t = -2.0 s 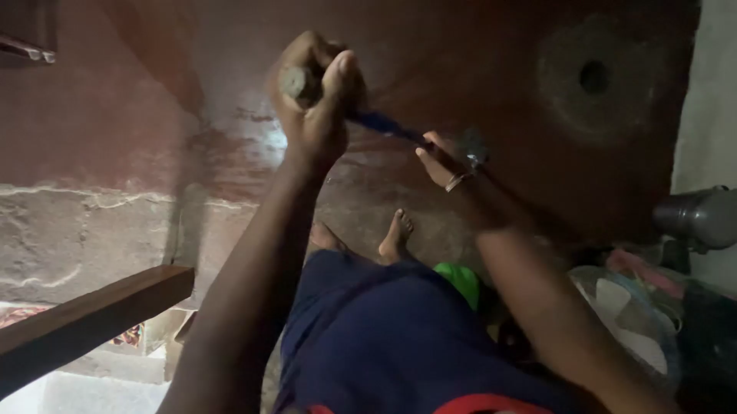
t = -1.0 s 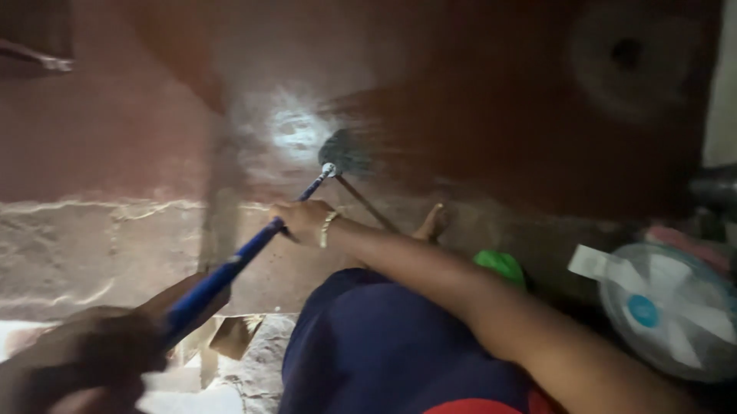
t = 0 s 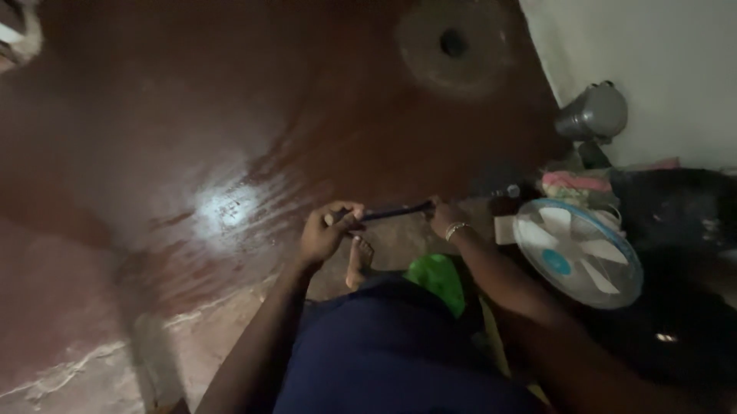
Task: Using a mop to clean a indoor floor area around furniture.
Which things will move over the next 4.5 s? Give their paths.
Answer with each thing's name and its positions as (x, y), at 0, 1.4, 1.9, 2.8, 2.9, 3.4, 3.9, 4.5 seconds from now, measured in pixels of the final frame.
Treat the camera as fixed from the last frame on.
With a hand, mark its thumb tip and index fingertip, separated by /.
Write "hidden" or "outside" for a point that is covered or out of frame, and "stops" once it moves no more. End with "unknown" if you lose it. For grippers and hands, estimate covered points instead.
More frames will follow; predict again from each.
mop with blue handle: (415, 209) (160, 301) (335, 168) (203, 394) (195, 404) (195, 364) (169, 364) outside
left hand: (353, 215)/(359, 211) outside (225, 217)/(231, 220) outside outside outside outside outside
right hand: (430, 213)/(429, 201) (214, 279)/(208, 268) (355, 164)/(361, 158) (250, 330)/(253, 320) (243, 335)/(241, 328) (254, 305)/(245, 299) (225, 318)/(221, 313) (220, 377)/(214, 372)

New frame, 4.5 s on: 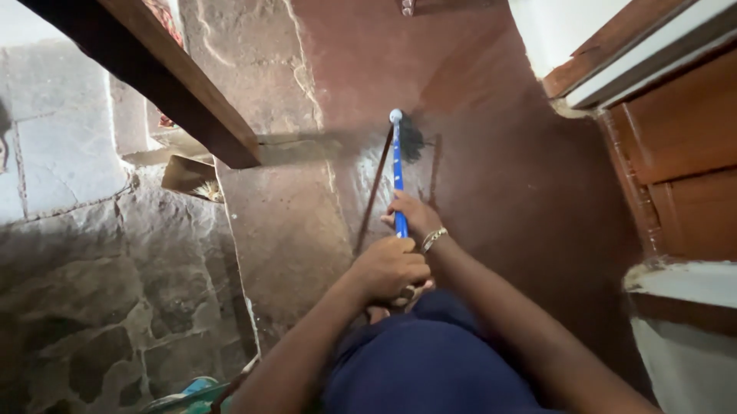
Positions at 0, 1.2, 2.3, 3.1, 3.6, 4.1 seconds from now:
mop with blue handle: (398, 184) outside (279, 295) (361, 136) outside (355, 177)
left hand: (423, 284)/(419, 281) (421, 75)/(429, 59) outside (280, 195)/(283, 182) (439, 44)/(442, 35) (301, 281)/(301, 270)
right hand: (384, 219)/(389, 214) (469, 131)/(480, 103) (298, 278)/(294, 276) (389, 169)/(375, 130) (463, 108)/(467, 65) (381, 186)/(362, 159)

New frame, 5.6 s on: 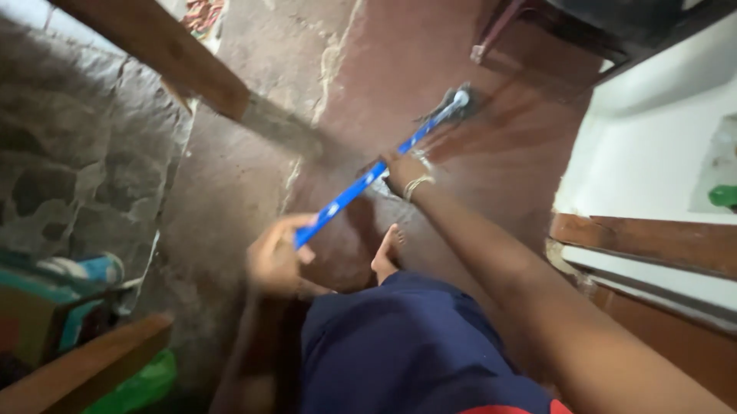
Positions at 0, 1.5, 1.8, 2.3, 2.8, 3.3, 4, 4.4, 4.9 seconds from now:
mop with blue handle: (374, 174) (199, 361) (218, 304) (373, 141) (302, 187) (219, 284) (222, 275) (238, 296) (232, 306)
left hand: (291, 233)/(303, 221) outside outside (348, 218)/(344, 198) (256, 268)/(257, 254) (118, 413)/(121, 390) (158, 402)/(155, 379) outside/(178, 403) outside/(146, 408)
right hand: (383, 177)/(380, 161) (215, 355)/(211, 345) (243, 287)/(237, 279) (358, 191)/(356, 163) (357, 228)/(353, 190) (250, 266)/(248, 259) (249, 249)/(242, 244) (262, 277)/(253, 272) (254, 290)/(249, 276)

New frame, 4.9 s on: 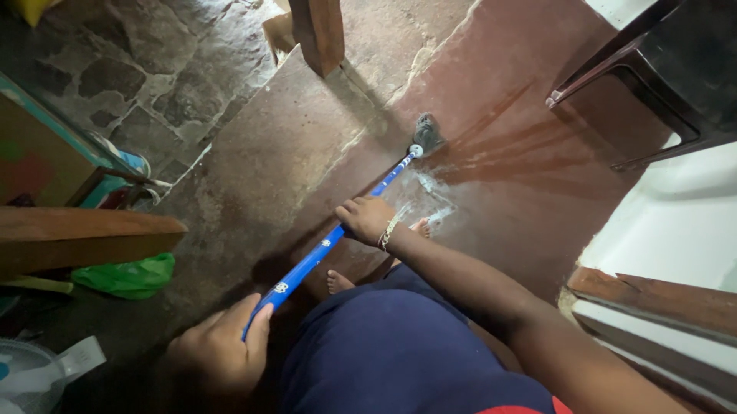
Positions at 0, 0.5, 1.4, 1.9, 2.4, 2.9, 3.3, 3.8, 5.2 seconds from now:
mop with blue handle: (335, 235) (310, 240) (299, 226) (375, 175) (628, 29) outside outside (487, 106) (380, 241)
left hand: (272, 312)/(252, 288) (227, 345)/(225, 329) (236, 305)/(231, 304) (322, 238)/(315, 235) (583, 60)/(568, 68) (734, 13)/(719, 24) (552, 65)/(548, 60) (402, 183)/(399, 170) (338, 320)/(328, 317)
right hand: (341, 231)/(343, 217) (322, 228)/(326, 227) (314, 215)/(315, 210) (382, 189)/(381, 169) (527, 195)/(551, 162) (613, 198)/(650, 177) (595, 195)/(629, 177) (507, 154)/(511, 122) (391, 246)/(378, 227)

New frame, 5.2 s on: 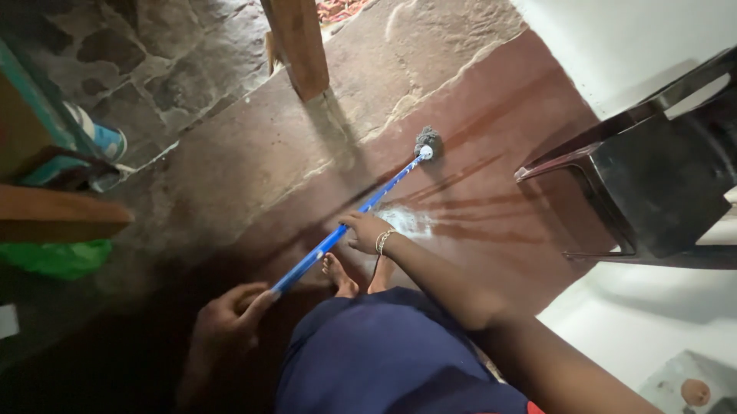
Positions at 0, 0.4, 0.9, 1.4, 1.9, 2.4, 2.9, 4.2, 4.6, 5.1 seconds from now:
mop with blue handle: (340, 232) (430, 159) (471, 148) (514, 89) (658, 25) (605, 77) (436, 181) (590, 47) (575, 75) (366, 228)
left hand: (273, 293)/(264, 291) (396, 195)/(383, 185) (450, 191)/(431, 179) (473, 93)/(452, 104) (637, 38)/(620, 41) (569, 126)/(569, 118) (340, 285)/(346, 275) (599, 42)/(589, 38) (526, 125)/(531, 115) (295, 307)/(294, 293)
right hand: (350, 244)/(341, 223) (395, 196)/(398, 169) (429, 175)/(431, 163) (461, 114)/(460, 108) (593, 63)/(593, 59) (554, 121)/(551, 118) (400, 217)/(397, 214) (573, 56)/(569, 56) (530, 111)/(526, 107) (367, 226)/(364, 225)

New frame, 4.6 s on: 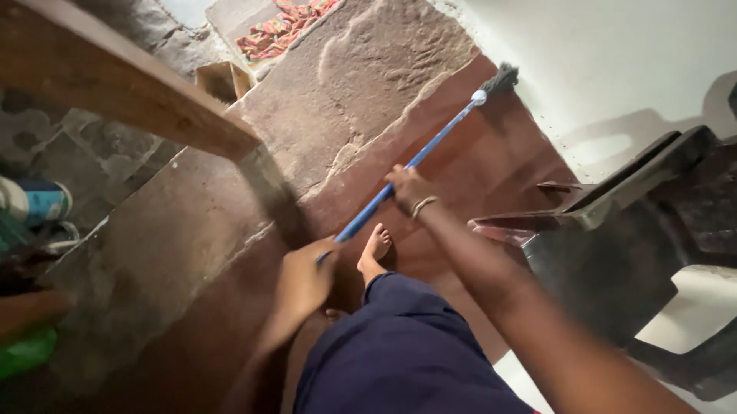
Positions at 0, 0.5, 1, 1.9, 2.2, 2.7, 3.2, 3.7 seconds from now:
mop with blue handle: (412, 164) (178, 374) (177, 328) (433, 120) (438, 124) (315, 221) (263, 242) (395, 120)
left hand: (330, 254)/(337, 241) outside outside (384, 168)/(385, 157) (350, 207)/(348, 199) (188, 352)/(190, 340) (142, 320)/(148, 303) (318, 128)/(316, 124)
right hand: (391, 187)/(387, 182) (206, 348)/(204, 346) (215, 292)/(208, 289) (427, 124)/(428, 117) (405, 158)/(402, 150) (292, 261)/(281, 247) (283, 234)/(276, 225) (392, 124)/(392, 123)

